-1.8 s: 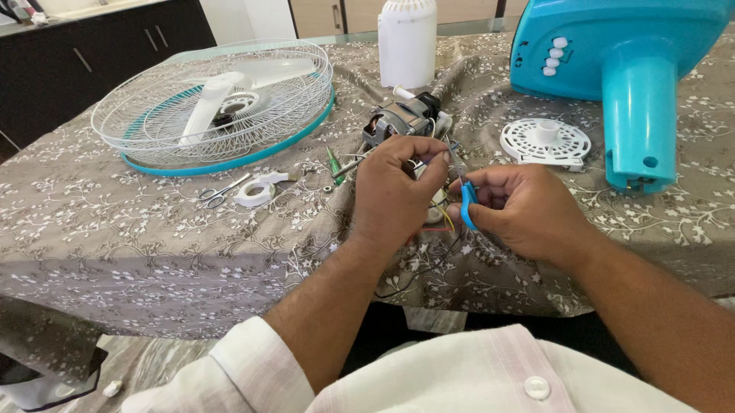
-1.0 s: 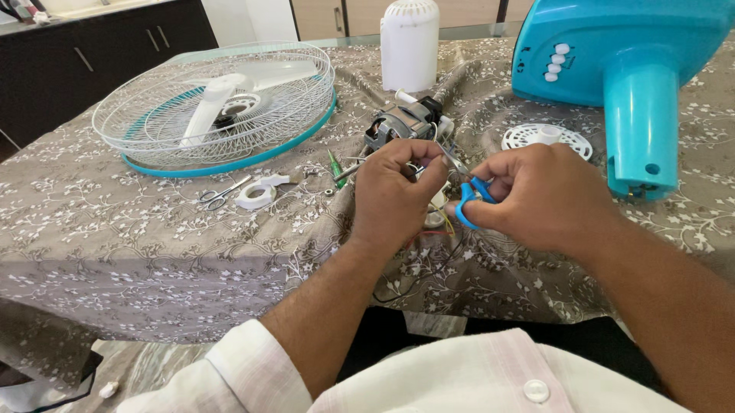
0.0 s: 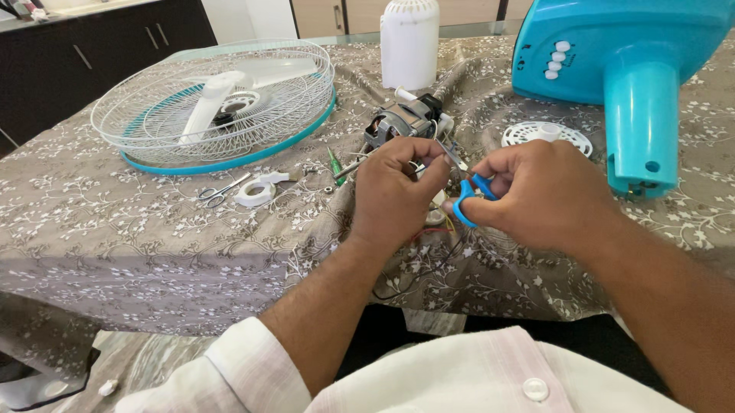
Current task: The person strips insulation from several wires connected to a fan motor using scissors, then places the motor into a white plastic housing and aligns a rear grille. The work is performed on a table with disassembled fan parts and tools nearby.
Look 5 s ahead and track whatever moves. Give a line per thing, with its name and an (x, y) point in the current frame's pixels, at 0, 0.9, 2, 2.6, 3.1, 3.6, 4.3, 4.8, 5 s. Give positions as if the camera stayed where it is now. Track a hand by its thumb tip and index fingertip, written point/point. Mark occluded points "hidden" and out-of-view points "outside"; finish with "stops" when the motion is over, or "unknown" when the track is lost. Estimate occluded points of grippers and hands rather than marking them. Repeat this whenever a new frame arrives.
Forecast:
right hand: (456, 213)/(480, 190) (459, 212)/(484, 197) (452, 216)/(479, 200) (451, 214)/(478, 201) (450, 215)/(478, 205) (445, 208)/(472, 199) (450, 205)/(463, 187) (446, 205)/(470, 196) (451, 209)/(474, 200)

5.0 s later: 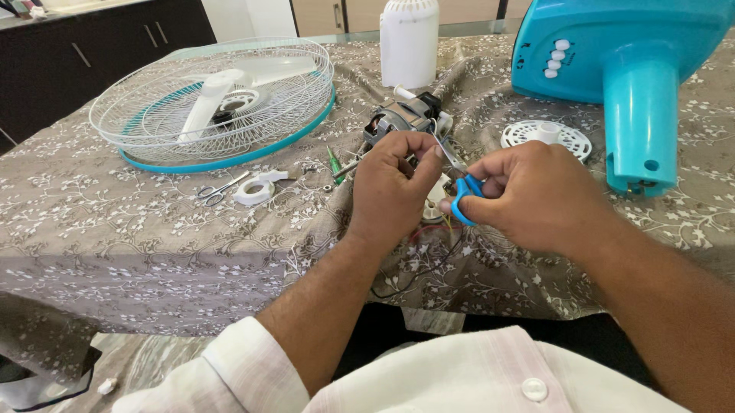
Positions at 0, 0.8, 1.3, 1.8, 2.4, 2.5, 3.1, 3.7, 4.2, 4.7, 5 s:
blue-handled scissors: (463, 182) (463, 181) (465, 183) (465, 180) (470, 178) (471, 177) (485, 171) (486, 170) (486, 170) (483, 174) (478, 175)
left hand: (438, 153)/(435, 151) (435, 154)/(431, 152) (437, 156)/(433, 152) (439, 162)/(436, 158) (438, 151)/(435, 148) (437, 149)/(438, 148) (444, 154)/(444, 154) (450, 163)/(449, 162) (447, 160)/(448, 155) (444, 158)/(442, 159) (447, 165)/(444, 161)
right hand: (451, 209)/(474, 200) (448, 208)/(471, 197) (452, 211)/(474, 205) (450, 208)/(477, 195) (456, 206)/(471, 187) (459, 204)/(471, 178) (473, 196)/(479, 159) (477, 197)/(479, 158) (479, 193)/(479, 167) (474, 200)/(475, 175) (468, 208)/(474, 159)

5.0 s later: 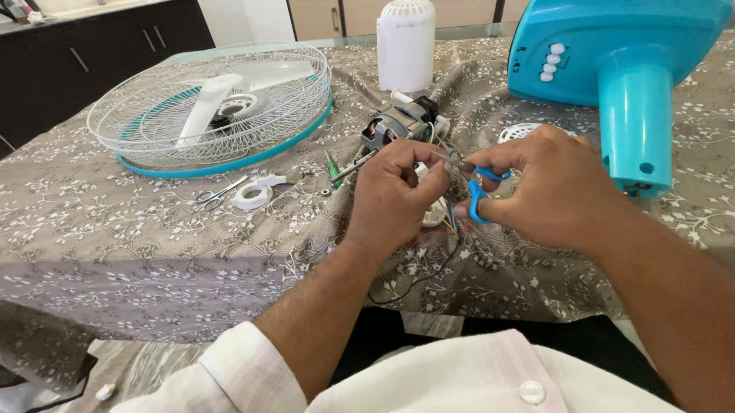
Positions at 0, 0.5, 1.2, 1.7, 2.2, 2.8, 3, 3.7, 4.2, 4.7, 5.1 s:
blue-handled scissors: (474, 179) (479, 181) (472, 183) (471, 188) (469, 188) (470, 187) (468, 188) (464, 190) (460, 189) (460, 190) (468, 189)
left hand: (444, 169)/(441, 166) (443, 168)/(439, 165) (438, 158)/(442, 155) (438, 162)/(438, 165) (437, 163)/(437, 167) (436, 158)/(434, 163) (440, 165)/(438, 170) (439, 166)/(436, 170) (438, 166)/(435, 163) (438, 166)/(435, 166) (431, 156)/(429, 161)
right hand: (465, 212)/(471, 163) (469, 206)/(480, 170) (460, 210)/(477, 179) (459, 217)/(484, 200) (456, 217)/(478, 198) (451, 213)/(473, 196) (455, 217)/(484, 203) (448, 217)/(480, 207) (438, 219)/(475, 209) (438, 212)/(469, 210) (443, 207)/(466, 208)

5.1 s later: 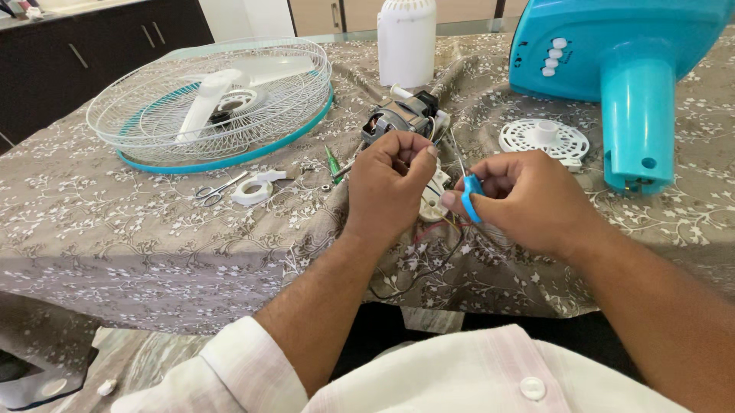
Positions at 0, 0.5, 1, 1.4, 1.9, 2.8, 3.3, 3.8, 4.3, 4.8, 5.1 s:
blue-handled scissors: (469, 184) (463, 194) (461, 196) (460, 196) (447, 199) (445, 198) (473, 175) (464, 187) (461, 192) (462, 189) (464, 186)
left hand: (431, 151)/(429, 156) (437, 159)/(436, 162) (436, 161)/(435, 163) (433, 160)/(431, 165) (430, 155)/(414, 159) (421, 157)/(406, 162) (415, 150)/(402, 156) (436, 145)/(431, 144) (442, 149)/(437, 144) (447, 152)/(442, 145) (441, 149)/(439, 146)
right hand: (443, 202)/(467, 203) (452, 216)/(450, 207) (449, 220)/(456, 220) (451, 217)/(456, 219) (442, 215)/(450, 212) (447, 215)/(449, 208) (448, 185)/(466, 191) (443, 206)/(453, 204) (437, 211)/(452, 208) (441, 209)/(453, 209) (441, 204)/(453, 212)

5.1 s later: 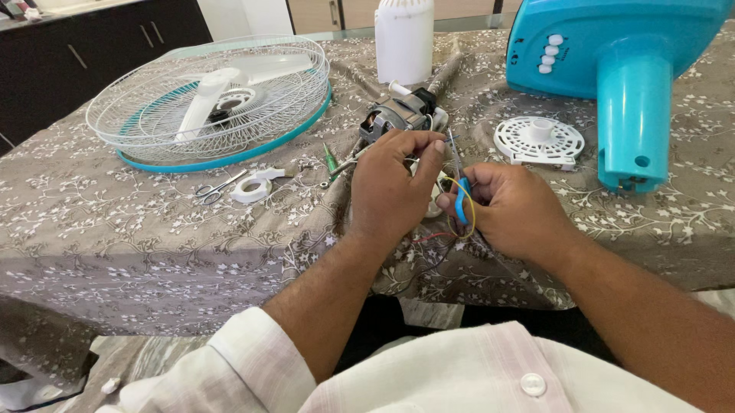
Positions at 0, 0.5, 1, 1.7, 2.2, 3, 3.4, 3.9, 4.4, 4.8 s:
right hand: (439, 202)/(451, 210) (432, 201)/(462, 190) (437, 201)/(461, 202) (440, 203)/(471, 205) (447, 204)/(467, 205) (455, 205)/(454, 198) (436, 208)/(450, 203) (447, 204)/(468, 185) (449, 204)/(469, 199) (462, 204)/(475, 196)

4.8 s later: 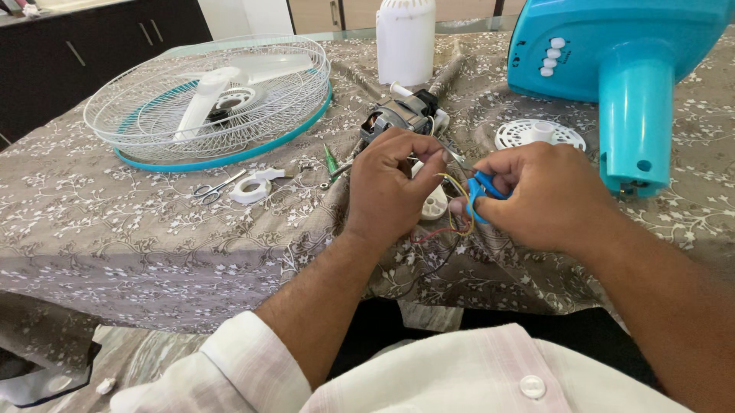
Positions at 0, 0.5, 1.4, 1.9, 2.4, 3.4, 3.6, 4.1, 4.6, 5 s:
blue-handled scissors: (474, 182) (471, 181) (471, 178) (457, 187) (464, 185) (442, 197) (447, 189) (456, 183) (456, 176) (449, 182)
bunch of coloured motor wires: (454, 210) (450, 211) (454, 208) (444, 212) (446, 210) (434, 213) (441, 208) (446, 201) (447, 204) (442, 208)
left hand: (441, 158)/(438, 154) (442, 158)/(439, 153) (442, 155)/(438, 152) (436, 154)/(432, 158) (431, 149)/(436, 155) (427, 154)/(426, 155) (431, 149)/(423, 155) (438, 126)/(427, 137) (439, 124)/(434, 132) (429, 123)/(436, 144)
right hand: (463, 205)/(477, 196) (450, 203)/(474, 196) (447, 203)/(474, 201) (434, 212)/(461, 211) (443, 203)/(460, 206) (413, 206)/(422, 225) (422, 192)/(419, 207) (436, 174)/(428, 190) (431, 174)/(430, 192) (427, 178)/(424, 198)

